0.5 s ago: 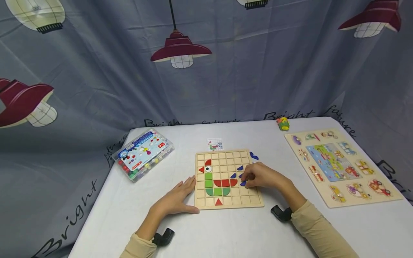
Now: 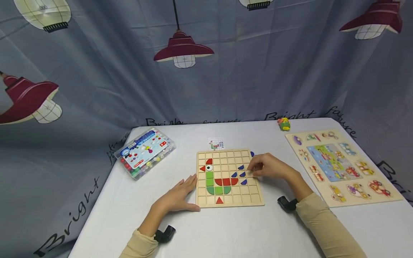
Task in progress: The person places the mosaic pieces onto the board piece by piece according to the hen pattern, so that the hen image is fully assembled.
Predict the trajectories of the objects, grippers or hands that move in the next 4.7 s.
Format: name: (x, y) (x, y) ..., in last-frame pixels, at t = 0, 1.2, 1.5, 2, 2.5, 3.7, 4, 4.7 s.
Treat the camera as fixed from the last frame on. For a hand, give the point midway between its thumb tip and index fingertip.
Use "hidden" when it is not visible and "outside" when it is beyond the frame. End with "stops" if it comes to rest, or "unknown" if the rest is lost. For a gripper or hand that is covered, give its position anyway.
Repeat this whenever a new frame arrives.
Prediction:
blue semicircle mosaic piece: (252, 153) (253, 156) (254, 155) (254, 154) (255, 155) (255, 155) (254, 157) (249, 165)
right hand: (256, 174) (257, 155) (262, 156) (257, 156) (259, 157) (260, 157) (259, 159) (254, 167)

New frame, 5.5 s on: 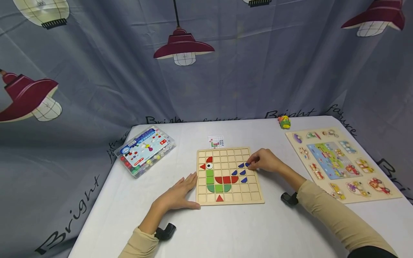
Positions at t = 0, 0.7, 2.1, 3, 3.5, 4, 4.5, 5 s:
blue semicircle mosaic piece: hidden hidden (260, 162) (261, 163) (261, 164) (261, 166) (254, 170) (249, 172)
right hand: (252, 166) (253, 167) (262, 163) (266, 165) (266, 166) (267, 168) (260, 172) (255, 174)

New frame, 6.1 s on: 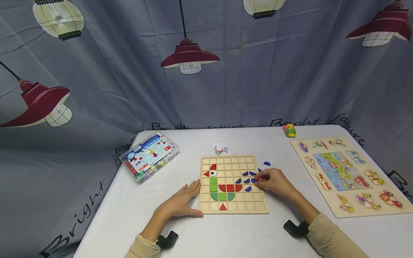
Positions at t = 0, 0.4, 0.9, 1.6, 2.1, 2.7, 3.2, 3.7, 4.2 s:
blue semicircle mosaic piece: (259, 170) (259, 170) (259, 170) (261, 172) (261, 172) (263, 174) (264, 176) stops
right hand: (259, 183) (259, 183) (264, 180) (266, 173) (265, 174) (266, 176) (268, 178) stops

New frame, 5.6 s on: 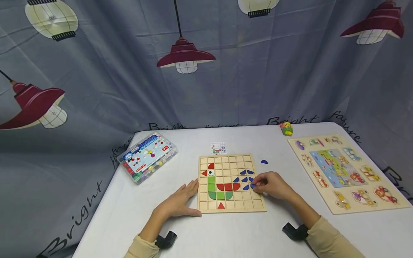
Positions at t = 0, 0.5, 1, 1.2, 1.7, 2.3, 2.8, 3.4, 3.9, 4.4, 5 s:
blue semicircle mosaic piece: (265, 162) (265, 162) (265, 162) (265, 162) (265, 162) (265, 162) (265, 162) (263, 160) (263, 160) (263, 163) (260, 173)
right hand: (258, 189) (257, 190) (257, 190) (257, 190) (257, 189) (265, 179) (272, 166) (268, 162) (268, 162) (267, 165) (265, 175)

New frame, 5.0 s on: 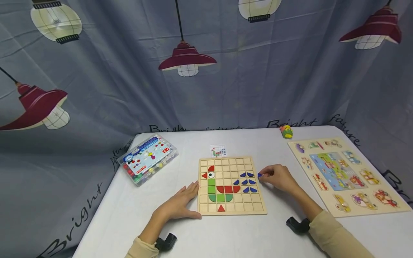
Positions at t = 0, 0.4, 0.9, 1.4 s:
blue semicircle mosaic piece: (260, 176) (257, 184) (256, 195) (254, 197)
right hand: (265, 177) (262, 187) (261, 198) (259, 201)

